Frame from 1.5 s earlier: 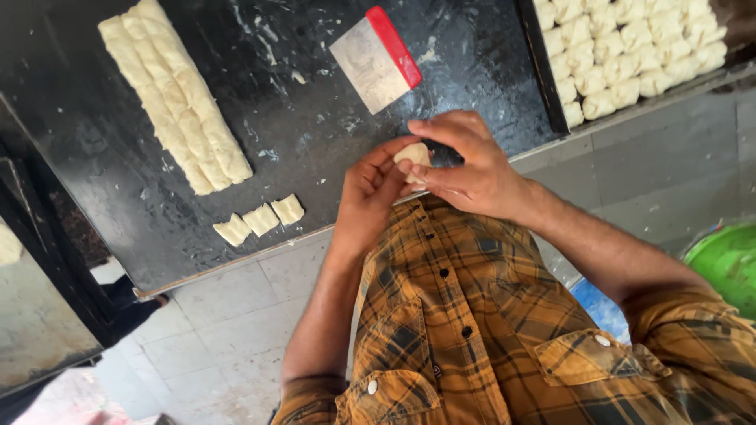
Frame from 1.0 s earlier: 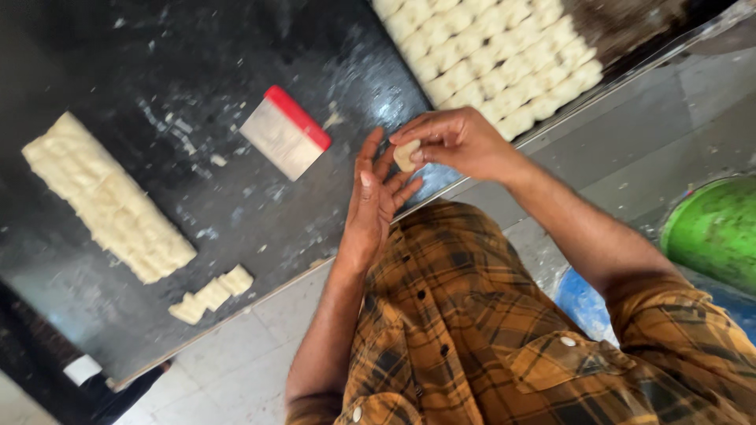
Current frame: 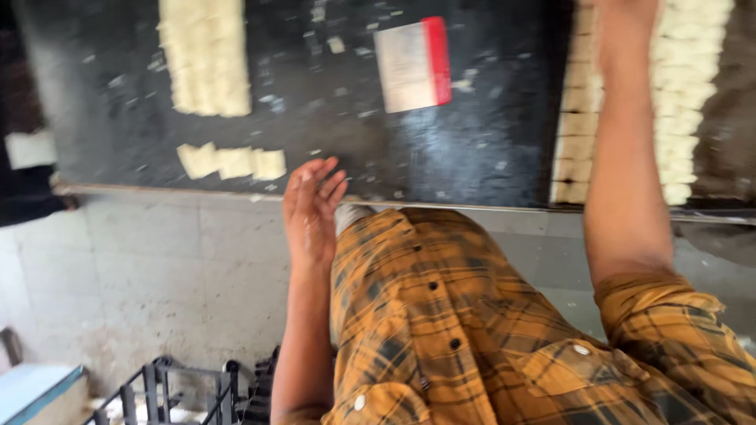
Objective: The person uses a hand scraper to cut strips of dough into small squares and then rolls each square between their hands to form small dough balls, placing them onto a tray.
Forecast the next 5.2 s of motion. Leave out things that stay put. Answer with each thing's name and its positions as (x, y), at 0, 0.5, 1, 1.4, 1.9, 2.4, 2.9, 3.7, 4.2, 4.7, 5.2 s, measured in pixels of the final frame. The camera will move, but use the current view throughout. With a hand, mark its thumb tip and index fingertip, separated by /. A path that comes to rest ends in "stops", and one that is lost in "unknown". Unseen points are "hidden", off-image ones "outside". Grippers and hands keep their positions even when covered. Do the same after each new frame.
small dough piece: (268, 164) (241, 155) (193, 172) (167, 166) (246, 161) (341, 174) (362, 182) (467, 185) (659, 168) (620, 147) hidden
small dough piece: (235, 163) (235, 163) (235, 163) (235, 163) (235, 163) (235, 163) (235, 163) (235, 163) (235, 163) (235, 163) (179, 126)
left hand: (306, 171)/(319, 162) (181, 191)/(189, 182) (236, 174)/(236, 161) (212, 167)/(213, 153) (284, 162)/(293, 138) (335, 172)/(352, 152) (366, 187)/(372, 161) (415, 188)/(436, 167) (468, 199)/(474, 163) (370, 155)/(380, 145) (100, 177)/(102, 163)
right hand: (523, 13)/(518, 4) (283, 160)/(281, 144) (258, 114)/(250, 106) (271, 124)/(265, 118) (301, 162)/(283, 152) (346, 196)/(337, 180) (380, 176)/(376, 148) (444, 185)/(445, 128) (603, 171)/(605, 164) unknown

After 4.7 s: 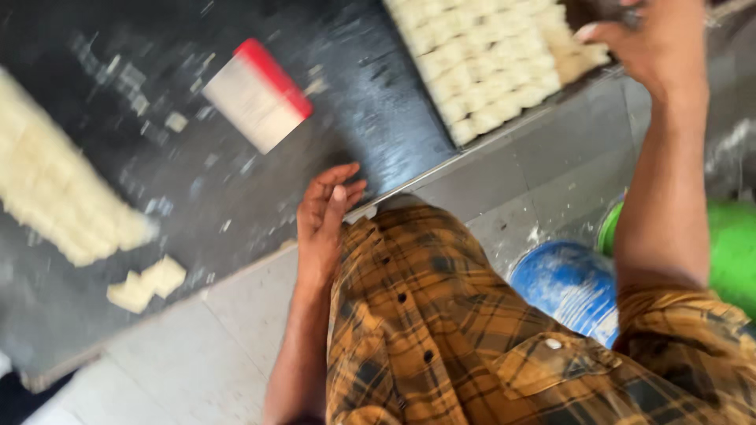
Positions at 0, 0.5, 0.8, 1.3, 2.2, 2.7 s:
small dough piece: (164, 276) (137, 261) (150, 286) (151, 272) (288, 236) (348, 225)
left hand: (340, 186)/(346, 168) (120, 321)/(116, 306) (211, 257)/(206, 240) (207, 244)/(200, 232) (312, 209)/(291, 172) (354, 212)/(354, 183)

